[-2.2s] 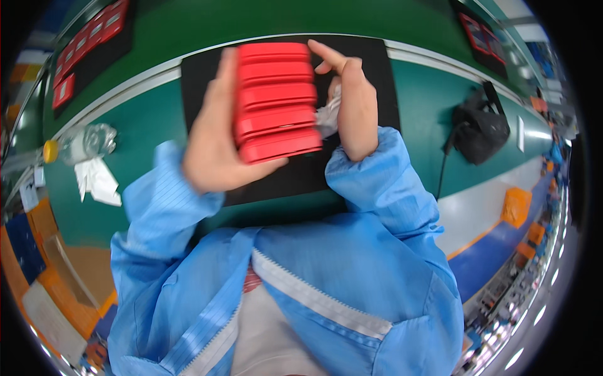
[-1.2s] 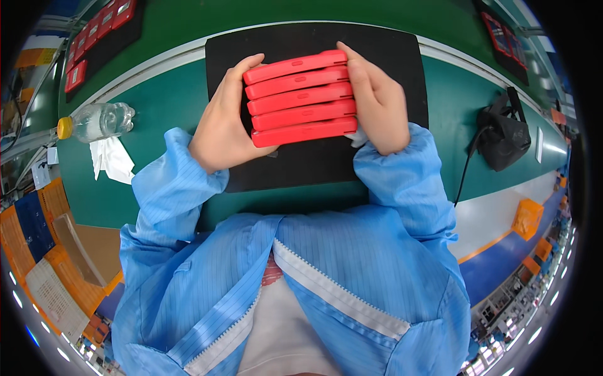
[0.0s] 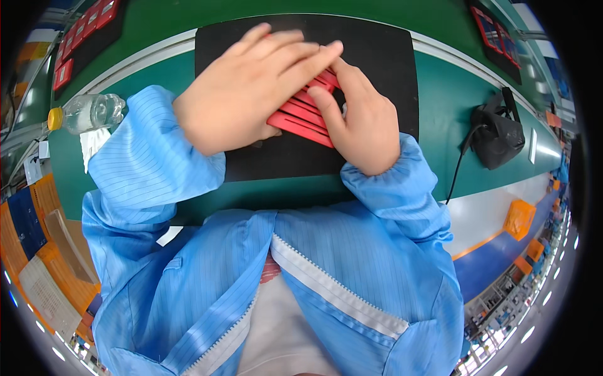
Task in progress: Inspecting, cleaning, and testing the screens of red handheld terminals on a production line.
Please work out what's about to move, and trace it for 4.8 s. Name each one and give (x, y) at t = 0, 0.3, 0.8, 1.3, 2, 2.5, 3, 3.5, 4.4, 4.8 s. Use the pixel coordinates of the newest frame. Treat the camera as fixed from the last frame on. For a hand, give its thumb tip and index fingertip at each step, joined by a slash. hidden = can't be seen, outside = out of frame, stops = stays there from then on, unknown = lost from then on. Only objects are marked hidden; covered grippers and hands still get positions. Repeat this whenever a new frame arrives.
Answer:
red handheld terminal: (300, 130) (276, 113) (290, 108) (279, 110) (236, 89) (235, 104) (224, 99) (232, 98) (230, 91) (230, 91)
red handheld terminal: (306, 115) (279, 96) (306, 99) (304, 100) (283, 102) (269, 95) stops
red handheld terminal: (309, 100) (283, 78) (324, 87) stops
red handheld terminal: (320, 86) (279, 60) (337, 78) (348, 81) (365, 86) stops
red handheld terminal: (327, 76) (299, 50) (355, 71) (401, 85) stops
crumpled white wiping cloth: hidden hidden (370, 156) (417, 147) (412, 121) (407, 97) (426, 108) (435, 104) (232, 117) (227, 112)
left hand: (271, 115)/(336, 49) (276, 131)/(248, 30) (278, 112)/(325, 21) (301, 146)/(299, 27) (275, 135)/(306, 44) (238, 152)/(251, 42) (208, 134)/(223, 51) (225, 146)/(209, 51) stops
right hand: (314, 88)/(327, 60) (327, 72)/(326, 57) (363, 95)/(353, 76) (423, 91)/(431, 71) (371, 121)/(351, 43) (385, 107)/(374, 41) (441, 105)/(434, 81) (439, 106)/(449, 79) (249, 133)/(218, 117) (238, 129)/(211, 112)

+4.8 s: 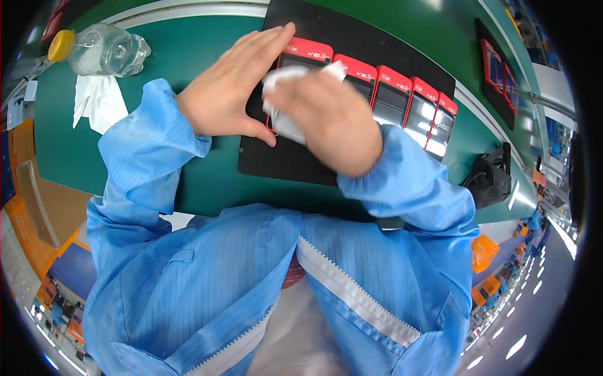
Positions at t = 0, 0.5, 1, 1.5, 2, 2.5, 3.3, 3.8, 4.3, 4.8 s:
red handheld terminal: (301, 80) (302, 87) (299, 87) (286, 81) (294, 68) (300, 67) stops
red handheld terminal: (353, 89) (353, 89) (353, 89) (353, 89) (353, 89) (353, 89) (320, 95) (328, 102) (337, 111) (332, 101)
red handheld terminal: (390, 100) (390, 100) (390, 100) (390, 100) (390, 100) (390, 100) (390, 100) (390, 100) (411, 100) (412, 123)
crumpled white wiping cloth: (290, 102) (300, 128) (320, 138) (394, 142) (439, 146) (444, 139) (443, 163) stops
left hand: (264, 134)/(292, 26) (265, 132)/(297, 30) (263, 141)/(293, 33) (304, 126)/(366, 66) (266, 115)/(298, 11) (306, 164)/(382, 75) (277, 131)/(316, 67) (349, 156)/(418, 76) (377, 142)/(421, 84) (326, 119)/(360, 51)
right hand: (293, 123)/(273, 95) (299, 159)/(282, 141) (333, 175)/(312, 153) (450, 147)/(465, 118) (418, 165)/(443, 96) (413, 145)/(447, 94) (422, 164)/(452, 122) (412, 161)/(447, 92) (401, 132)/(407, 84) (422, 161)/(441, 121)

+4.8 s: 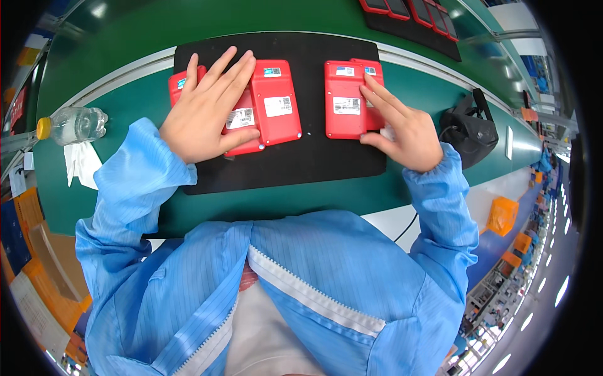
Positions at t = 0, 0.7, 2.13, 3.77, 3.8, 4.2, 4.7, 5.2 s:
red handheld terminal: (186, 99) (203, 107) (198, 112) (85, 33) stops
red handheld terminal: (240, 113) (247, 114) (246, 120) (107, 17) stops
red handheld terminal: (277, 102) (277, 102) (269, 102) outside stops
red handheld terminal: (345, 100) (331, 96) (334, 105) outside stops
red handheld terminal: (373, 89) (365, 92) (361, 99) hidden hidden outside stops
black rectangular mat: (283, 109) (283, 109) (278, 108) (132, 16) stops
crumpled white wiping cloth: (387, 133) (388, 153) (396, 156) outside (398, 1) (433, 52) (430, 57) (416, 170)
black rectangular mat: (412, 23) (412, 23) (412, 23) (412, 23) (412, 23) (367, 0) (343, 3) (294, 92)
red handheld terminal: hidden hidden hidden outside outside outside outside (206, 96)
red handheld terminal: hidden hidden hidden outside outside outside outside (249, 90)
red handheld terminal: hidden hidden hidden outside outside outside outside (307, 86)
red handheld terminal: hidden hidden hidden outside outside (406, 5) (383, 5) (348, 89)
red handheld terminal: hidden hidden hidden hidden hidden (426, 13) (406, 9) (381, 91)
left hand: (252, 131)/(252, 61) (202, 132)/(177, 95) (170, 113)/(169, 86) outside outside (317, 18)/outside (277, 19)/(272, 2) (195, 158)/(195, 122)
right hand: (365, 138)/(366, 89) (385, 107)/(382, 94) (403, 115)/(394, 98) outside outside (437, 40)/(433, 36) (420, 44)/(420, 32) (395, 149)/(395, 115)

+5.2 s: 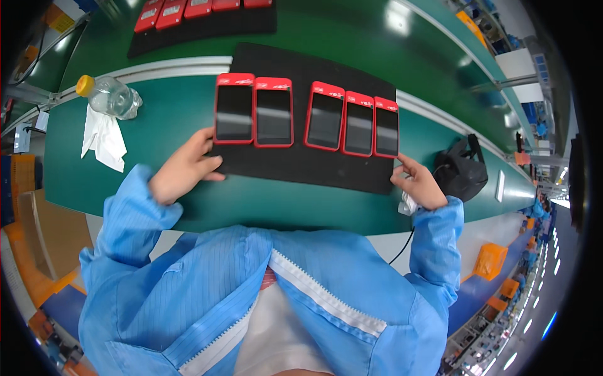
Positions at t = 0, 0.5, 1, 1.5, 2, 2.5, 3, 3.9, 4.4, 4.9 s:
crumpled white wiping cloth: (408, 202) (389, 171) (394, 156) (376, 175) (350, 190) (344, 186) (323, 178) (318, 177) (314, 176) (305, 146)
black rectangular mat: (311, 120) (285, 139) stops
red handheld terminal: (235, 109) (213, 138) (245, 140) (241, 138) (269, 143) (296, 129) (273, 128) (289, 150) (301, 165) hidden
red handheld terminal: (273, 112) (263, 146) (263, 146) (263, 146) (263, 146) (263, 146) (263, 146) (291, 86) (313, 94) (315, 91)
red handheld terminal: (324, 117) (304, 142) (304, 142) (304, 142) (304, 142) hidden hidden (295, 102) (309, 110) (311, 105)
red handheld terminal: (358, 124) (341, 148) (341, 148) (341, 148) (335, 141) (330, 134) (325, 127) (291, 118) (307, 127) (296, 119)
red handheld terminal: (385, 128) (370, 152) (375, 137) (342, 145) (334, 143) (334, 137) (310, 131) (295, 133) (303, 143) (285, 131)
left hand: (217, 160)/(222, 129) (201, 175)/(229, 91) (236, 169)/(272, 102) (243, 159)/(218, 109) (282, 154)/(269, 111) (305, 134)/(300, 114) (277, 137)/(280, 124) (298, 167)/(275, 81) (299, 178)/(290, 89) (307, 172)/(292, 77)
right hand: (391, 181)/(394, 152) (378, 193)/(380, 119) (382, 173)/(374, 108) (352, 168)/(376, 115) (346, 148)/(348, 136) (341, 141)/(336, 131) (322, 131)/(317, 121) (329, 113)/(322, 84) (336, 116)/(324, 94) (298, 155)/(297, 142)

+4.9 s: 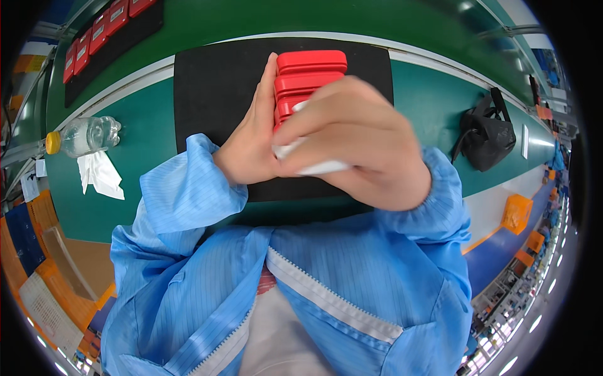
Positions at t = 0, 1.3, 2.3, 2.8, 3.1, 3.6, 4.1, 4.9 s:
crumpled white wiping cloth: (306, 153) hidden hidden hidden (351, 172) (348, 169) (377, 166) (349, 135)
red handheld terminal: hidden (309, 166) (324, 172) (328, 188) (299, 184) (287, 155) (243, 115) (198, 106)
red handheld terminal: (312, 62) (309, 95) (333, 91) (335, 104) (338, 127) (317, 83) (361, 102) (378, 82)
red handheld terminal: (309, 83) (311, 112) (333, 111) (333, 126) (322, 142) (308, 99) (334, 110) (339, 105)
red handheld terminal: (293, 104) (311, 130) (325, 131) (328, 147) (312, 153) (300, 118) (307, 119) (301, 108)
red handheld terminal: (281, 125) (314, 147) (327, 150) (330, 166) (307, 168) (289, 133) (292, 125) (285, 130)
left hand: (318, 163)/(276, 54) (277, 163)/(309, 78) (316, 175)/(320, 54) (320, 172)/(314, 73) (269, 157)/(332, 91) (276, 163)/(263, 69) (228, 106)/(276, 49) (281, 174)/(287, 70)
right hand: (298, 164)/(293, 153) (341, 95)/(332, 73) (378, 110)/(348, 68) (385, 125)/(352, 77) (336, 135)/(334, 97) (336, 113)/(328, 94) (377, 116)/(363, 103) (338, 166)/(323, 69)

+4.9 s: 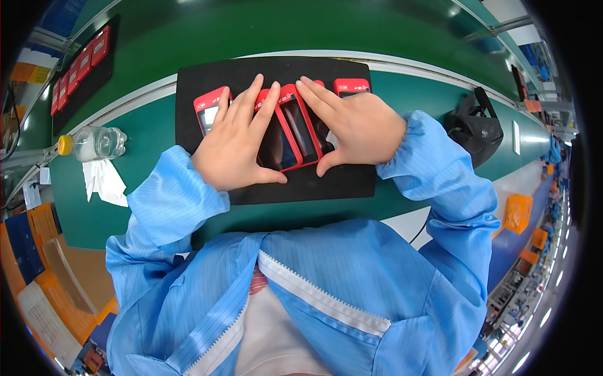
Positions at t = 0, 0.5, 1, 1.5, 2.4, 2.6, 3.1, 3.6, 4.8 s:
crumpled white wiping cloth: (333, 140) (338, 136) (353, 125) (380, 160) (212, 162) (229, 153) (214, 136) (204, 132) (375, 165)
red handheld terminal: (213, 113) (213, 113) (213, 113) (207, 134) (216, 132) (217, 137) (218, 138) (216, 139) (216, 133)
red handheld terminal: (352, 91) (352, 91) (352, 91) (365, 110) stops
red handheld terminal: (273, 136) (252, 135) (245, 133) (247, 127) stops
left hand: (273, 180)/(274, 85) (270, 180)/(273, 87) (256, 179)/(261, 83) (219, 181)/(198, 101) (217, 178)/(191, 98) (216, 179)/(190, 98) (216, 179)/(192, 100) (212, 182)/(189, 99) (208, 173)/(226, 92)
right hand: (325, 170)/(305, 83) (330, 155)/(311, 80) (342, 141)/(333, 79) (378, 126)/(377, 98) (231, 168)/(207, 160) (248, 155)/(221, 147) (241, 140)/(211, 125) (228, 141)/(203, 126) (354, 171)/(370, 159)

